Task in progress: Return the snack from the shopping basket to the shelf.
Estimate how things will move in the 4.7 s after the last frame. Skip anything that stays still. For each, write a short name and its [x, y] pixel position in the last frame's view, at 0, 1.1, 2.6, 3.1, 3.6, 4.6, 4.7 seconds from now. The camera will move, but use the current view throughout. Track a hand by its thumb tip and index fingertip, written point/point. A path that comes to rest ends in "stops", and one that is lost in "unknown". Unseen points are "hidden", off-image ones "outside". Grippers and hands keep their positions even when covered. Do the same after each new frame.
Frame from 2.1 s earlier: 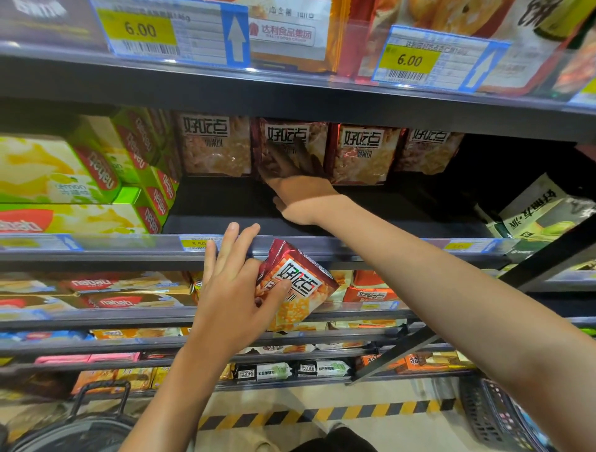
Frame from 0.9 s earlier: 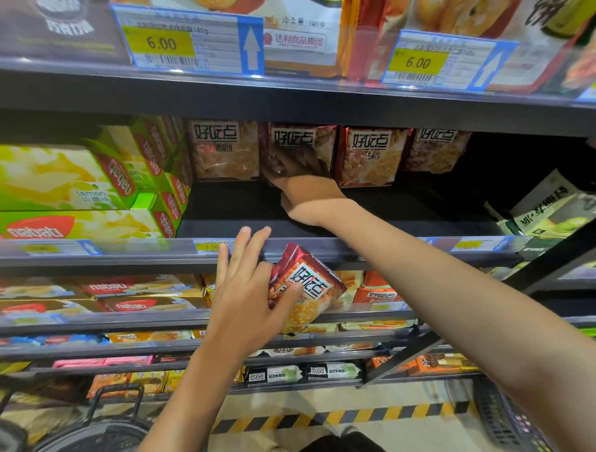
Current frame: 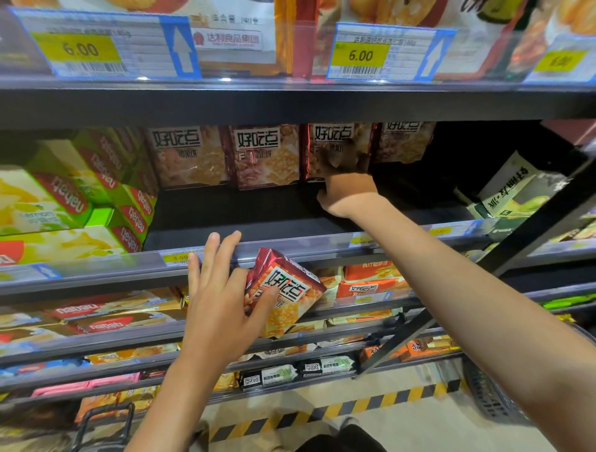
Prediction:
maroon biscuit packet: [282, 294] [286, 283] hidden hidden [409, 149] [423, 146] [423, 146]
left hand: [272, 285]/[253, 290] [268, 266]/[266, 266] [374, 252]/[335, 239] [371, 248]/[333, 238] [370, 248]/[332, 240] [376, 243]/[334, 232] [376, 244]/[334, 231]
right hand: [322, 188]/[329, 191] [319, 194]/[314, 170] unknown

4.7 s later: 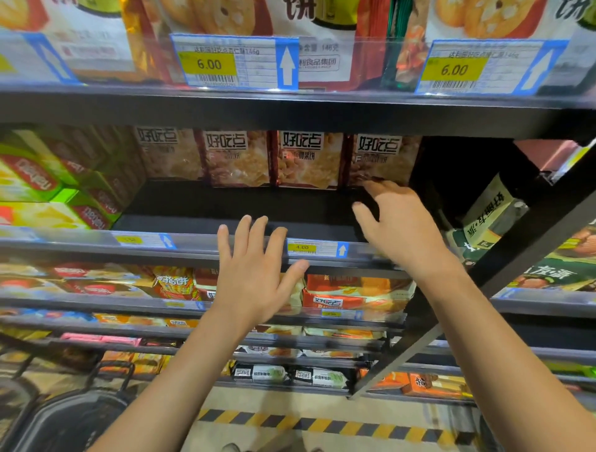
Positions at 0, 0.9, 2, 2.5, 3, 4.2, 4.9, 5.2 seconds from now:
left hand: [302, 255]/[280, 237] outside/[54, 422] outside outside outside outside outside outside
right hand: [356, 203]/[365, 185] [85, 444]/[104, 391] outside outside outside outside outside outside/[231, 431]

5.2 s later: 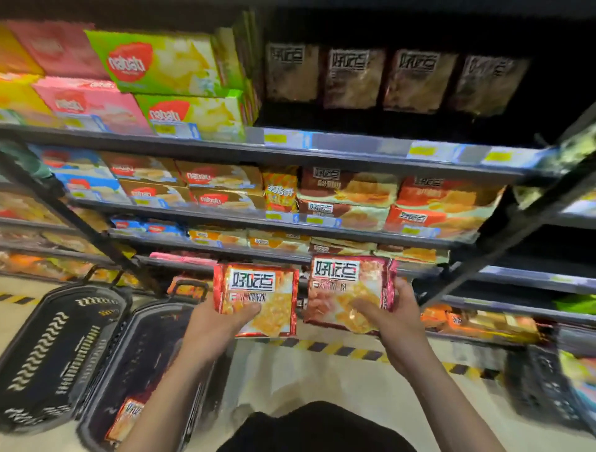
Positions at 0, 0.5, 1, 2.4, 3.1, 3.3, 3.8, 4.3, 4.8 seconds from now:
maroon biscuit packet: [347, 293] [398, 209] [360, 134] [285, 110] stops
red-orange biscuit packet: [257, 299] [301, 220] [273, 164] [261, 160] [267, 152] [274, 147] [360, 100] [356, 122] [351, 118]
left hand: [258, 308]/[252, 304] [306, 229]/[291, 220] [274, 169]/[264, 163] [254, 158]/[251, 155] [256, 148]/[255, 142] [266, 143]/[260, 127] [298, 145]/[296, 124] [304, 146]/[300, 120] [304, 152]/[297, 129]
right hand: [349, 305]/[370, 279] [403, 210]/[444, 198] [368, 140]/[402, 128] [296, 111]/[311, 116] [305, 139]/[318, 126] [285, 154]/[313, 125] [373, 97]/[397, 83] [380, 115]/[384, 123] [335, 129]/[345, 126]

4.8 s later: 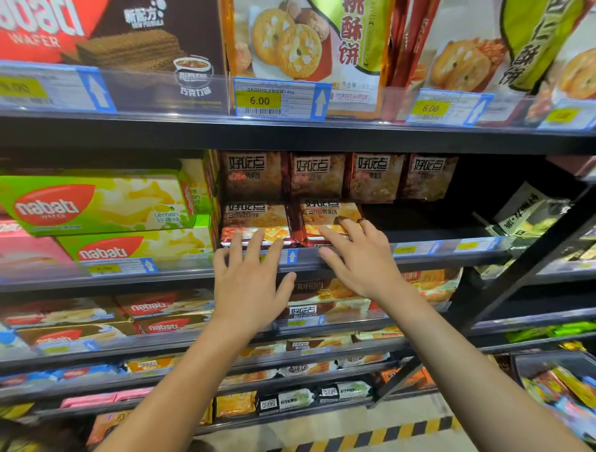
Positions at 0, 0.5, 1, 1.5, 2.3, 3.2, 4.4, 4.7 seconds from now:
left hand: [291, 272]/[275, 242] [295, 276]/[276, 236] [286, 374]/[253, 349] outside outside outside outside outside
right hand: [324, 245]/[324, 231] [319, 253]/[320, 223] [299, 369]/[291, 330] outside outside outside outside outside

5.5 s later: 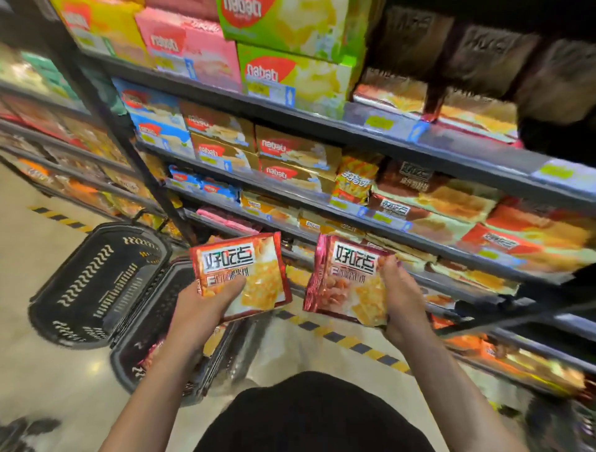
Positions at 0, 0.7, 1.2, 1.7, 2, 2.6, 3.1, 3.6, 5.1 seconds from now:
maroon biscuit packet: [352, 281] [542, 306] outside outside [574, 135] [555, 137] [560, 138] stops
red-orange biscuit packet: [241, 276] [442, 248] [496, 159] [471, 143] [478, 146] [478, 148] [493, 140] [550, 134] outside
left hand: [244, 279]/[239, 277] [444, 251]/[433, 245] [506, 161]/[479, 134] [477, 150]/[460, 135] [481, 154]/[469, 140] [481, 153]/[466, 140] [494, 144]/[488, 124] [556, 138]/[563, 114] [574, 175]/[557, 143]
right hand: [385, 256]/[369, 262] [570, 320]/[553, 298] outside outside outside [574, 130]/[576, 143] outside/[581, 136] [560, 154]/outside outside

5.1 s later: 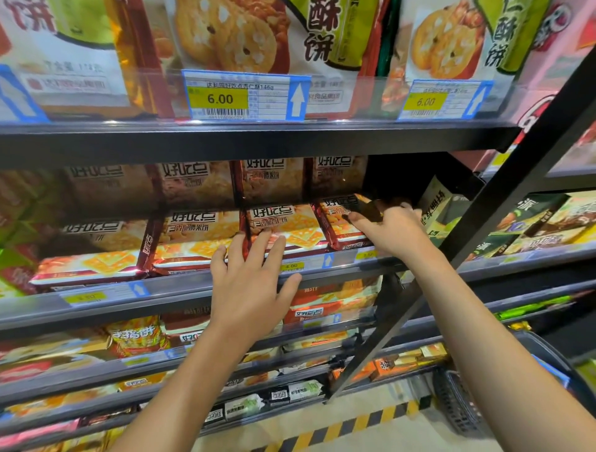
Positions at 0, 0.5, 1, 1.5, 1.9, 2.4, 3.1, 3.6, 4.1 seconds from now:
left hand: [297, 270]/[280, 237] [295, 269]/[278, 241] [276, 311]/[246, 274] outside outside outside outside outside outside
right hand: [351, 213]/[378, 232] [343, 245]/[347, 231] [311, 317]/[312, 285] outside outside outside outside outside outside

